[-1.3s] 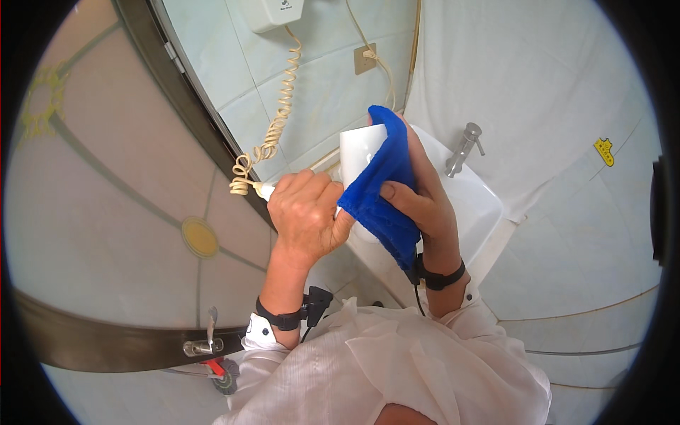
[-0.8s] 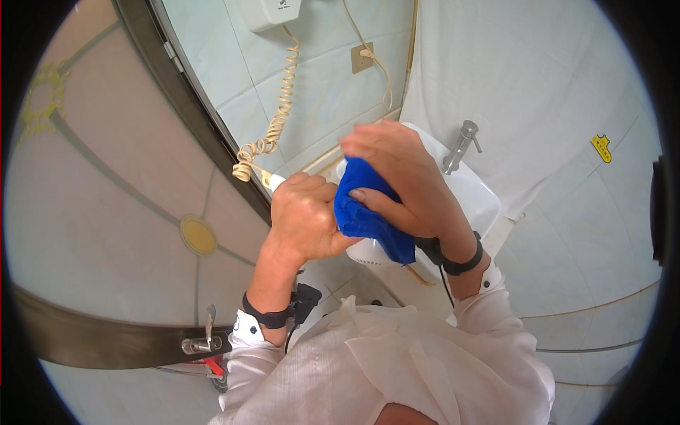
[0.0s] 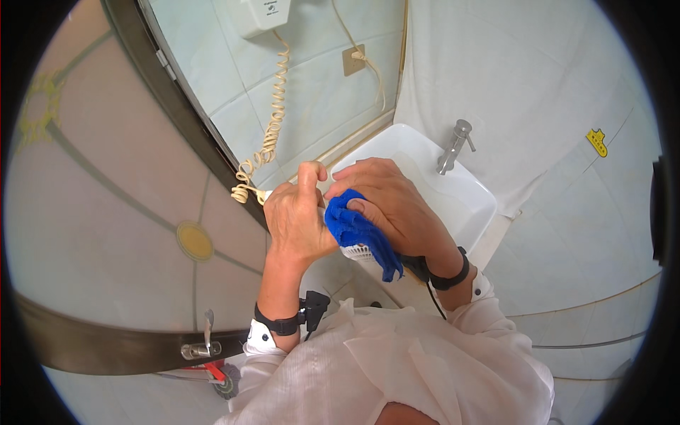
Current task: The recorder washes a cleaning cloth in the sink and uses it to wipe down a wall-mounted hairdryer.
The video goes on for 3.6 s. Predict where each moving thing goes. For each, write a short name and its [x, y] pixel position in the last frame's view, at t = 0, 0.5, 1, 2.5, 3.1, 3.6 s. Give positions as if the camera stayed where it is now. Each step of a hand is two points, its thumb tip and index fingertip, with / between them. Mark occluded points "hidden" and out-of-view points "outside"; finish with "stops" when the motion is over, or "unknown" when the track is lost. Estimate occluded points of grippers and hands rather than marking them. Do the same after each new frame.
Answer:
white hairdryer: [356, 225] [343, 227] [334, 217] [304, 198] [275, 202] [285, 225]
blue cleaning cloth: [359, 232] [358, 246] [355, 234] [355, 200] [317, 232] [310, 257]
left hand: [360, 197]/[320, 178] [312, 174]/[323, 164] [285, 155]/[314, 165] [259, 166]/[300, 153] [249, 171]/[286, 151] [245, 167]/[287, 153]
right hand: [350, 207]/[343, 198] [355, 240]/[343, 218] [362, 234]/[342, 185] [347, 174]/[336, 148] [307, 223]/[298, 179] [286, 245]/[286, 190]

